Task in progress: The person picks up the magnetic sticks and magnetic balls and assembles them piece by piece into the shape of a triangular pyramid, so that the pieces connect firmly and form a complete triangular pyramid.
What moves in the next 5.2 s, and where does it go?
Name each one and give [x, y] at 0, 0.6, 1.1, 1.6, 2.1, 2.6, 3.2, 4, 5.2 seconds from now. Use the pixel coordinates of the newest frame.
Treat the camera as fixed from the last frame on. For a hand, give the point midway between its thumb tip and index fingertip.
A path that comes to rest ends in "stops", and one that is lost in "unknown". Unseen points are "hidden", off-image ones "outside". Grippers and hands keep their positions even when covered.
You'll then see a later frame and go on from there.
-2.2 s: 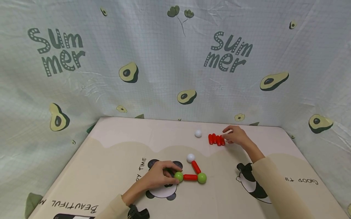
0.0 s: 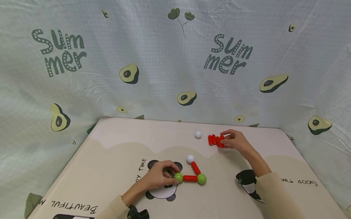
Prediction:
red magnetic stick: [222, 142] [213, 147] [201, 154] [186, 165] stops
right hand: [218, 138] [209, 144] [198, 151] [185, 161] [184, 164] [188, 161] stops

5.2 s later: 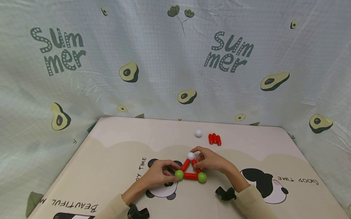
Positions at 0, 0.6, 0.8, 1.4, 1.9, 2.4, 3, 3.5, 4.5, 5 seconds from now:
red magnetic stick: [219, 141] [219, 141] [219, 141] [219, 141] [219, 141] [219, 140] [220, 141] [220, 140] [217, 146] [209, 154]
right hand: [189, 160] [190, 160] [191, 159] [201, 145] [217, 134] [217, 139] [217, 139] [217, 138] [214, 143] [206, 151]

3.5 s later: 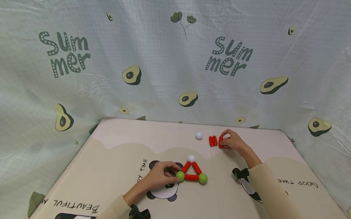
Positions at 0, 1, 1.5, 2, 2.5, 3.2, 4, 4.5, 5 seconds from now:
red magnetic stick: [221, 142] [218, 148] [210, 156] [205, 160] [200, 166] [198, 170] stops
right hand: [218, 140] [215, 145] [207, 153] [202, 158] [197, 164] [194, 168] stops

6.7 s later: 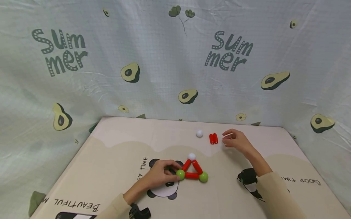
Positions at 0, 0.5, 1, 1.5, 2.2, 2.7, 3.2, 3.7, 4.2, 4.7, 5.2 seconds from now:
red magnetic stick: [216, 138] [215, 138] [216, 138] [217, 139] [219, 139] [214, 143] [201, 147] [195, 150] [193, 152] [192, 154] [192, 156]
right hand: [220, 137] [214, 136] [213, 136] [215, 136] [217, 135] [211, 140] [199, 145] [192, 148] [190, 152] stops

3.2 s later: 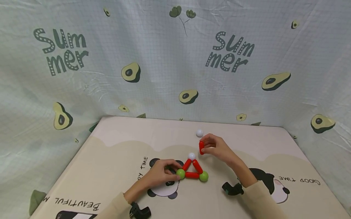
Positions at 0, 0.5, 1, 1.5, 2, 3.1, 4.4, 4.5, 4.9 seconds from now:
red magnetic stick: [202, 148] [195, 150] [193, 153] [192, 154] stops
right hand: [199, 145] [192, 149] [190, 153] [189, 154] [190, 155] [208, 139] stops

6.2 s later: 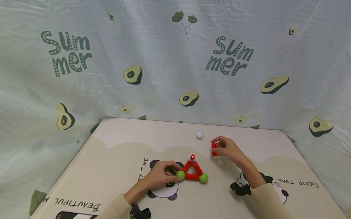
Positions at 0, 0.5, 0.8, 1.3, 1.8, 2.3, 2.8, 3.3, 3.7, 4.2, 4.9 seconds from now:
red magnetic stick: [214, 149] [214, 154] [215, 155] [211, 157] [203, 160] [194, 163] [189, 166] [186, 169] stops
right hand: [210, 146] [211, 150] [211, 151] [207, 154] [200, 156] [193, 160] [187, 165] [184, 168] [184, 168] [186, 165] [201, 153]

